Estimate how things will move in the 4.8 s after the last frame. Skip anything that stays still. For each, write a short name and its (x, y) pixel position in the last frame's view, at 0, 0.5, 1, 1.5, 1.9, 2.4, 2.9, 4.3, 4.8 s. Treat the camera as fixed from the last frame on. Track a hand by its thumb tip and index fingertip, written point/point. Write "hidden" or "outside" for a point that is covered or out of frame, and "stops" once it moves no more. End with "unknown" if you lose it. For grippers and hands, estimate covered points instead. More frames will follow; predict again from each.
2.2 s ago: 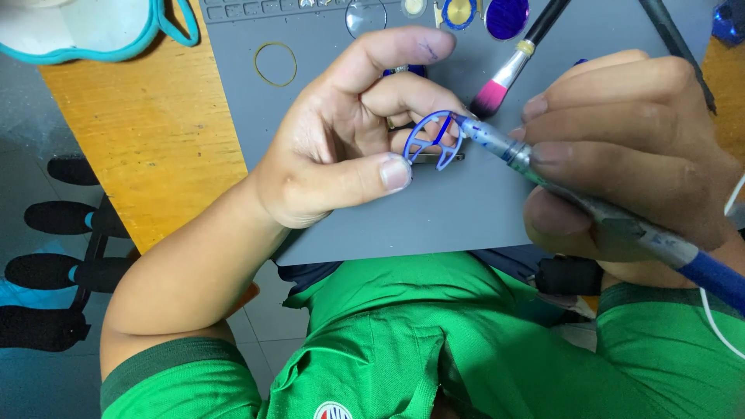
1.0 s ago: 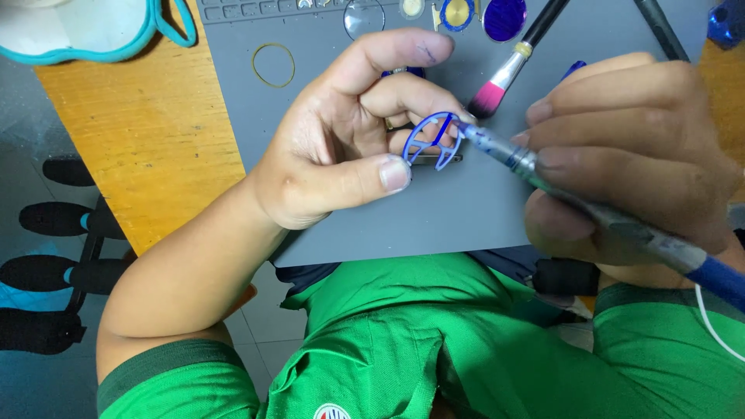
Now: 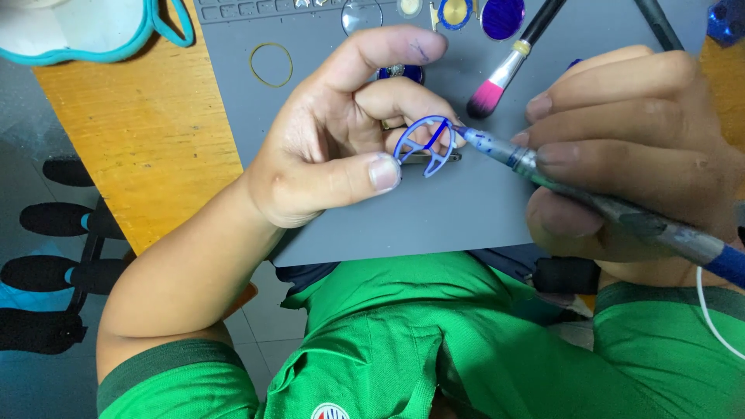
blue and silver marker pen: (608, 206) (608, 209) (606, 217) (607, 218) (605, 222) stops
right hand: (543, 213)/(549, 163) (540, 212)/(550, 157) (537, 222)/(549, 169) (542, 224)/(546, 163) (532, 223)/(545, 164) (531, 225)/(541, 163) (533, 227)/(546, 162) (536, 230)/(543, 168) (531, 227)/(546, 170)

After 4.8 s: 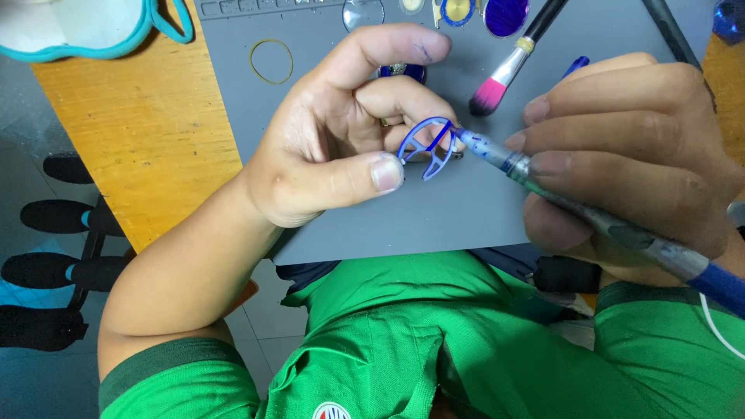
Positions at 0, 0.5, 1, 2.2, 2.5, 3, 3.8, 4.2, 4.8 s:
blue openwork crescent watch part: (427, 148) (434, 154) (429, 148) (431, 150) (433, 152) (433, 152) (431, 156) (435, 165) (436, 171)
blue and silver marker pen: (605, 222) (605, 224) (608, 220) (608, 226) (608, 228) (604, 230) (605, 233) (617, 208) (622, 202)
left hand: (396, 172)/(431, 48) (404, 179)/(443, 58) (396, 175)/(436, 50) (401, 175)/(436, 57) (403, 176)/(439, 59) (401, 177)/(437, 60) (402, 180)/(438, 62) (403, 187)/(445, 90) (408, 197)/(443, 91)
right hand: (534, 228)/(550, 171) (530, 227)/(546, 165) (541, 222)/(548, 163) (543, 228)/(548, 170) (539, 223)/(547, 167) (534, 228)/(539, 171) (534, 230)/(544, 174) (546, 221)/(556, 174) (562, 220)/(553, 171)

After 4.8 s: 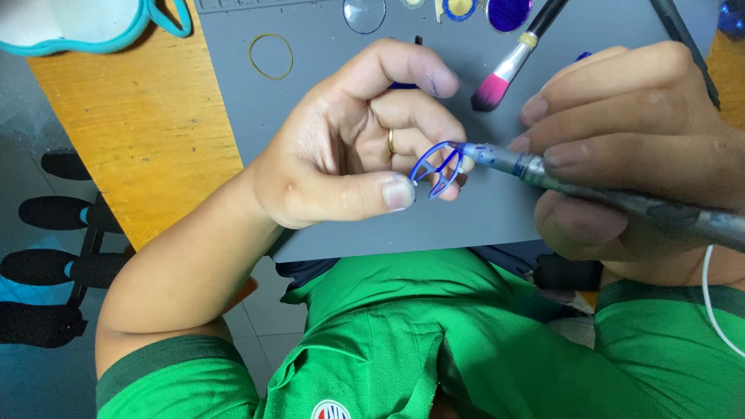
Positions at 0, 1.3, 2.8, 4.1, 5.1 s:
blue openwork crescent watch part: (438, 169) (448, 150) (445, 154) (447, 142) (448, 141)
blue and silver marker pen: (626, 201) (630, 180) (630, 172) (614, 199) (595, 212)
left hand: (409, 195)/(445, 87) (431, 191)/(444, 82) (428, 194)/(443, 83) (428, 183)/(441, 81) (425, 174)/(436, 74)
right hand: (565, 219)/(557, 169) (576, 195)/(577, 135) (573, 190)/(564, 139) (549, 209)/(551, 149) (537, 232)/(527, 173)

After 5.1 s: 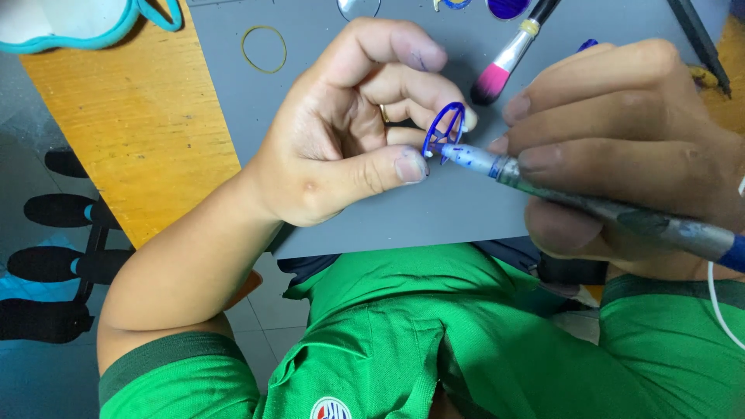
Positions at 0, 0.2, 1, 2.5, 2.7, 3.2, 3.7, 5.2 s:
blue openwork crescent watch part: (445, 134) (444, 138) (444, 141) (435, 149) (435, 153) (436, 156) (437, 157) (431, 119)
blue and silver marker pen: (600, 207) (605, 210) (616, 199) (607, 213) (604, 217) (604, 218) (633, 193) (571, 218)
left hand: (421, 169)/(431, 63) (417, 168)/(431, 66) (420, 169)/(433, 65) (399, 164)/(432, 59) (399, 166)/(434, 65) (403, 170)/(436, 67) (403, 170)/(437, 64) (398, 133)/(429, 46)
right hand: (538, 228)/(527, 166) (552, 231)/(535, 167) (544, 217)/(541, 159) (546, 228)/(535, 174) (551, 242)/(537, 176) (547, 236)/(525, 172) (578, 211)/(583, 143) (498, 209)/(512, 137)

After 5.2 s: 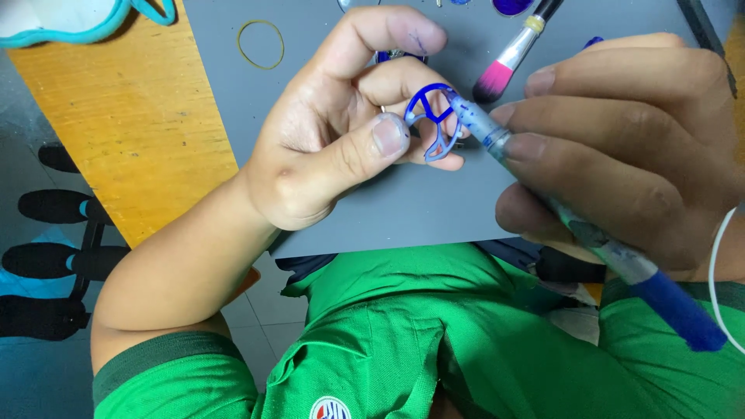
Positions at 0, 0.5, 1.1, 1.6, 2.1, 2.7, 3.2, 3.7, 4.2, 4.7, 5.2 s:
blue openwork crescent watch part: (434, 120) (438, 120) (439, 116) (433, 116) (437, 118) (443, 118) (447, 121) (445, 106) (446, 107) (448, 118) (424, 108)
blue and silver marker pen: (579, 225) (570, 229) (578, 227) (565, 232) (560, 230) (572, 234) (576, 247) (596, 242) (613, 209) (619, 211) (615, 190)
left hand: (400, 134)/(433, 43) (398, 139)/(429, 38) (404, 141)/(429, 38) (394, 136)/(424, 33) (404, 145)/(424, 36) (417, 157)/(426, 39) (438, 172)/(425, 52) (433, 139)/(415, 80) (431, 140)/(425, 90) (437, 152)/(431, 83) (383, 122)/(437, 56)
right hand: (502, 213)/(519, 140) (502, 215)/(519, 149) (505, 216)/(524, 144) (503, 225)/(519, 152) (498, 226)/(509, 153) (503, 227)/(529, 159) (503, 246)/(533, 170) (523, 240)/(534, 162) (537, 228)/(559, 154) (546, 215)/(564, 154) (545, 200)/(558, 122)

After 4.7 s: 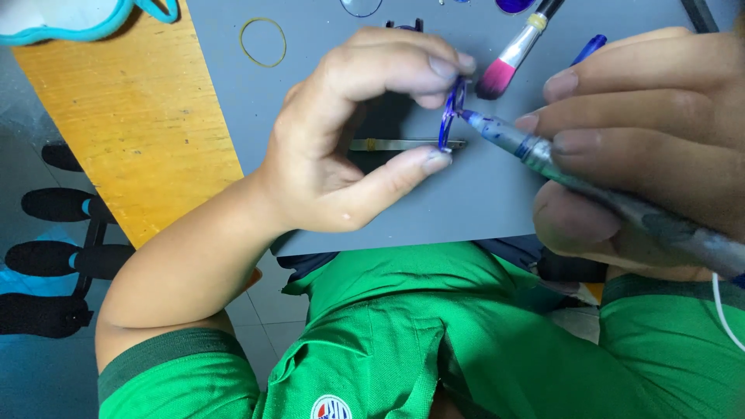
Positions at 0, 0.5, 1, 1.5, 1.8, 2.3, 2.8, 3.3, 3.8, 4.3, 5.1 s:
blue openwork crescent watch part: (452, 113) (427, 103) (427, 112) (426, 111) (427, 111) (423, 117) (424, 127) (420, 137) (418, 145) (419, 149) (441, 128)
blue and silver marker pen: (623, 206) (618, 185) (602, 197) (608, 196) (614, 197) (595, 206) (592, 201) (592, 204) (592, 212) (591, 216) (518, 112)
left hand: (441, 148)/(435, 77) (387, 117)/(440, 52) (383, 115)/(448, 68) (382, 109)/(448, 68) (375, 105)/(448, 68) (390, 89)/(439, 71) (394, 96)/(455, 94) (398, 102)/(454, 105) (402, 106)/(454, 122) (405, 110)/(457, 127) (410, 103)/(464, 91)
right hand: (549, 211)/(567, 149) (548, 195)/(562, 118) (528, 204)/(529, 119) (536, 204)/(545, 134) (535, 203)/(551, 139) (524, 214)/(537, 152) (522, 219)/(517, 148) (528, 221)/(521, 153) (527, 227)/(517, 159) (527, 230)/(521, 160) (425, 170)/(471, 126)

